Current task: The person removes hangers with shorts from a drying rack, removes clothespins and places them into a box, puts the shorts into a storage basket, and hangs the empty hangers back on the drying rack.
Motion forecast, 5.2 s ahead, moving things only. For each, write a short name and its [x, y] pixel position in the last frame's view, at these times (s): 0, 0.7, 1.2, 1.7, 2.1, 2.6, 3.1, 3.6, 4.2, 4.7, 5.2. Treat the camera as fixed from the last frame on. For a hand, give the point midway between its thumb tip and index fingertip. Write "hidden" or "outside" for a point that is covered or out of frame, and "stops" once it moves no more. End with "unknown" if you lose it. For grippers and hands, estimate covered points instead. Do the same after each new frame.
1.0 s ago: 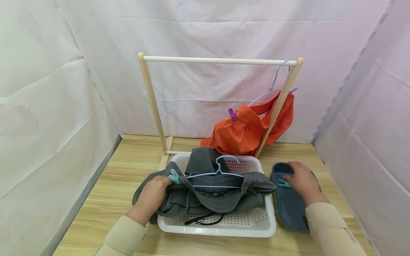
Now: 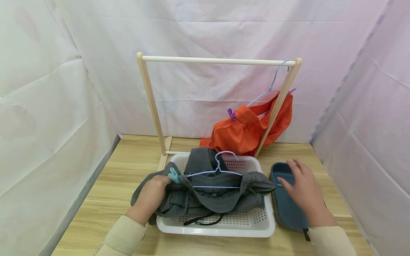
right hand: [285, 172] [270, 177] [259, 183] [246, 185] [232, 186] [216, 187] [197, 183] [182, 177] [175, 174] [170, 174] [169, 173]

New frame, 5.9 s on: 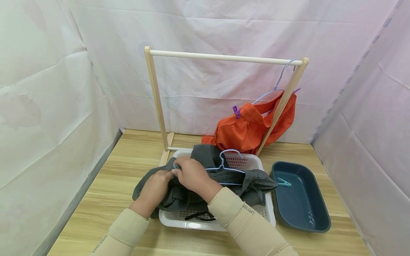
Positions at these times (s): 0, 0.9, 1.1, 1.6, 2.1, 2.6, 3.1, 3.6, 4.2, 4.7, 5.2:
teal clothespin: [176, 168] [175, 170] [175, 171] [175, 170] [177, 164] [179, 163] [188, 164] [194, 170] [203, 178] [213, 183] [224, 185]
right hand: [172, 170] [173, 169] [173, 169] [172, 166] [173, 163] [175, 163] [183, 164] [189, 172] [200, 180] [210, 185] [221, 187]

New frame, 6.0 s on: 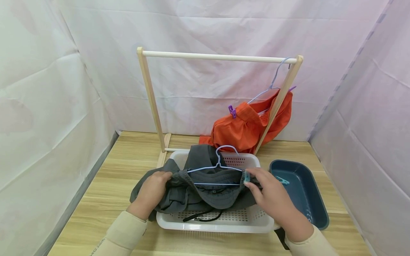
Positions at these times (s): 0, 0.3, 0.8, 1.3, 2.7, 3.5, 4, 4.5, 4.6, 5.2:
teal clothespin: [247, 177] [257, 175] [271, 174] [280, 173] [282, 175] hidden hidden hidden hidden hidden
right hand: [246, 180] [257, 177] [270, 175] [278, 174] [281, 179] [279, 187] stops

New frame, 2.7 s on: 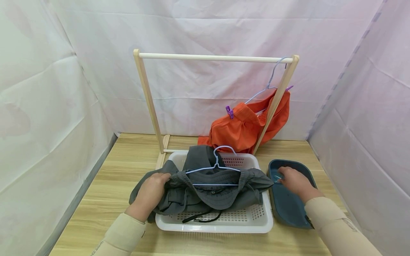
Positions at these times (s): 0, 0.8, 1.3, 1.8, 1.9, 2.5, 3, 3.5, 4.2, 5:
teal clothespin: [281, 174] hidden hidden hidden hidden hidden hidden hidden hidden [284, 191]
right hand: [280, 179] [278, 187] [279, 188] [280, 188] [280, 188] [279, 188] [278, 189] [278, 190] [284, 190] [286, 178]

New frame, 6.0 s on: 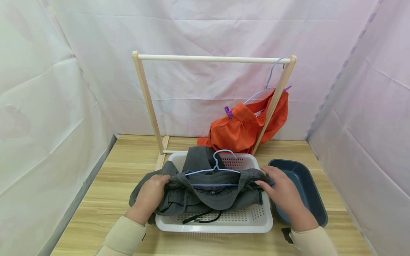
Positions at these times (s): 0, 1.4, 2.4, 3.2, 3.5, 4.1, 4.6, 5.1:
light blue wire hanger: [216, 170] [216, 170] [217, 171] [217, 169] [219, 166] [226, 160] [231, 158] [235, 157]
left hand: [165, 181] [165, 181] [173, 179] [182, 179] [182, 175] [178, 168] [173, 165] [167, 163]
right hand: [260, 176] [243, 178] [242, 177] [244, 176] [247, 174] [254, 169] [259, 169] [262, 167]

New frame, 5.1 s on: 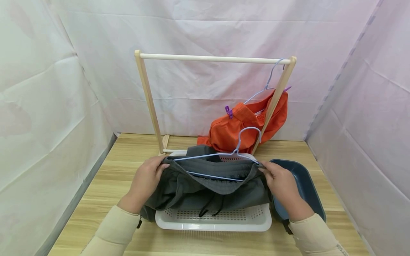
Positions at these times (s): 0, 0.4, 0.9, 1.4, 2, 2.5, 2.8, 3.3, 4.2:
dark gray shorts: [208, 185] [210, 184] [216, 182] [222, 179] [223, 183] [217, 185] [215, 186] [211, 187] [209, 188]
light blue wire hanger: [234, 156] [240, 151] [248, 139] [258, 136] [257, 144] [249, 150] [245, 150] [240, 154] [229, 157]
left hand: [167, 162] [163, 164] [168, 164] [183, 164] [188, 180] [184, 183] [183, 185] [180, 188] [182, 169]
right hand: [262, 167] [266, 164] [273, 157] [287, 151] [289, 158] [280, 162] [275, 163] [269, 166] [260, 166]

